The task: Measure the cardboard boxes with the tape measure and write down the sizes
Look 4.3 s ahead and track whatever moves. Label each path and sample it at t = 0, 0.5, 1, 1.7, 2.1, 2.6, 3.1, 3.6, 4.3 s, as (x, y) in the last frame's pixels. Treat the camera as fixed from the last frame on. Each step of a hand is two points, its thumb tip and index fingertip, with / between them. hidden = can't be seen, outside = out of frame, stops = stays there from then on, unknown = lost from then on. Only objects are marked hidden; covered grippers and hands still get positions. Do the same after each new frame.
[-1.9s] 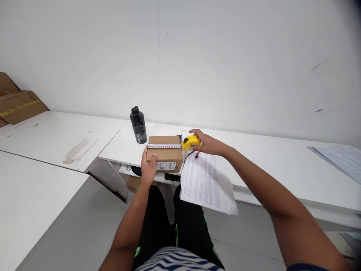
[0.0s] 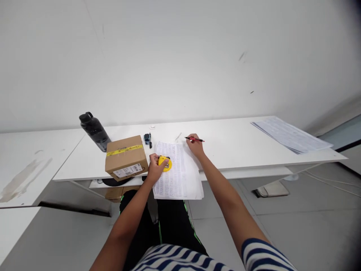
red and black pen: (195, 139) (195, 142) (196, 143) (196, 144) (197, 144) (197, 143) (198, 144) (179, 151) (181, 153)
left hand: (167, 159)/(159, 156) (166, 157)/(160, 148) (166, 157)/(161, 149) (166, 157)/(161, 149) (166, 157)/(161, 149) (165, 158)/(164, 153) (165, 158)/(164, 155) (165, 158)/(161, 152) (152, 168)/(151, 159)
right hand: (187, 139)/(186, 138) (189, 141)/(188, 147) (189, 141)/(188, 147) (190, 141)/(189, 148) (191, 141)/(189, 147) (192, 141)/(192, 148) (193, 141)/(190, 144) (180, 148)/(176, 143) (156, 178)/(161, 158)

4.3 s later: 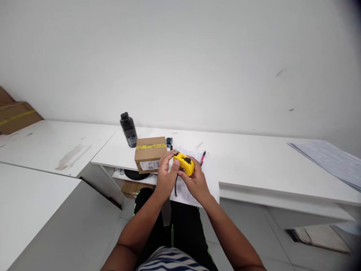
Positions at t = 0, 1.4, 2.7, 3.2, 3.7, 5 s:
yellow tape measure: (184, 164) (172, 141) (154, 165) (188, 152) (159, 141) (170, 144)
small cardboard box with yellow tape: (151, 154) (151, 154) (151, 154) (151, 152) (144, 155) (146, 144)
left hand: (178, 161)/(176, 155) (139, 148)/(139, 143) (154, 140)/(157, 139) (152, 163)/(145, 141) (136, 162)/(128, 149) (133, 151)/(132, 144)
right hand: (178, 172)/(184, 156) (174, 146)/(173, 134) (150, 167)/(151, 156) (183, 154)/(194, 148) (155, 142)/(168, 129) (167, 150)/(168, 133)

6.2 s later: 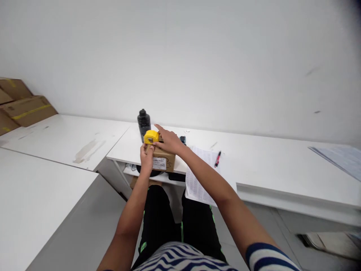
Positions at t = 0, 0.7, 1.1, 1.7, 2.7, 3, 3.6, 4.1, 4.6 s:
yellow tape measure: (151, 138) (202, 175) (210, 160) (208, 157) (209, 158) stops
red and black pen: (218, 159) (218, 159) (218, 155) (241, 152) (241, 149) (242, 148) (246, 147) (247, 144) (218, 143)
left hand: (151, 146)/(147, 143) (199, 179)/(192, 164) (217, 160)/(210, 158) (214, 160)/(204, 155) (214, 161)/(205, 155) (215, 161)/(205, 155) (215, 161)/(206, 155) (216, 160)/(206, 155) (217, 163)/(204, 157)
right hand: (154, 143)/(154, 125) (208, 184)/(208, 174) (228, 155)/(221, 151) (228, 147)/(227, 151) (226, 149)/(228, 155) (226, 149)/(229, 155) (226, 150)/(230, 155) (227, 150)/(231, 156) (225, 154)/(231, 146)

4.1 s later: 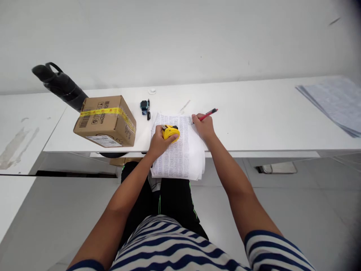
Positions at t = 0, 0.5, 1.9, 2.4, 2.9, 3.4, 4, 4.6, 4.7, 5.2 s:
yellow tape measure: (171, 133) (167, 140) (193, 109) (128, 111) (127, 115) (95, 139) (95, 134) (94, 152) (95, 147) (92, 149)
red and black pen: (205, 116) (154, 126) stops
left hand: (176, 135)/(167, 130) (174, 143)/(162, 134) (79, 115)/(81, 114) (86, 120)/(86, 115) (80, 121)/(82, 127) (91, 86)/(91, 90) (110, 106)/(109, 107) stops
right hand: (193, 117)/(197, 125) (186, 127)/(195, 113) (195, 118)/(203, 97) (130, 121)/(134, 101) (129, 123)/(132, 105) (89, 158)/(95, 143) (73, 148)/(81, 119) (69, 174)/(75, 144) (72, 167)/(78, 139) (75, 168)/(78, 139)

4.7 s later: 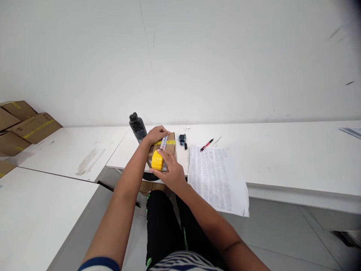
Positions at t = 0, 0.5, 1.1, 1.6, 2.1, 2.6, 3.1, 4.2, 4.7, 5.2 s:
yellow tape measure: (158, 160) (156, 161) (190, 161) (190, 143) (144, 147) (160, 144) (191, 143) stops
small cardboard box with yellow tape: (163, 150) (163, 150) (160, 155) (161, 155) (164, 159) (166, 160) (165, 156) stops
left hand: (170, 133)/(166, 134) (170, 133)/(166, 134) (177, 148)/(170, 140) (152, 164)/(146, 152) (151, 157)/(144, 150) (150, 157)/(147, 150) stops
right hand: (150, 169)/(155, 151) (150, 170)/(155, 152) (186, 162)/(196, 153) (185, 145)/(192, 135) (144, 152)/(137, 143) (160, 150)/(154, 140) (189, 148)/(184, 138) stops

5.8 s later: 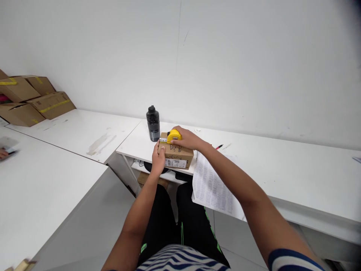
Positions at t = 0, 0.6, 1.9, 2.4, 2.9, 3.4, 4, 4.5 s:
yellow tape measure: (174, 136) (192, 134) (213, 159) stops
small cardboard box with yellow tape: (176, 152) (176, 147) (175, 143) stops
red and black pen: (218, 147) (218, 147) (252, 157) stops
left hand: (162, 147)/(160, 140) (163, 144)/(160, 138) (220, 171)/(214, 152) (221, 168)/(216, 153) stops
right hand: (171, 142)/(171, 133) (186, 139)/(193, 127) (243, 145)/(236, 152) (238, 151)/(240, 158) stops

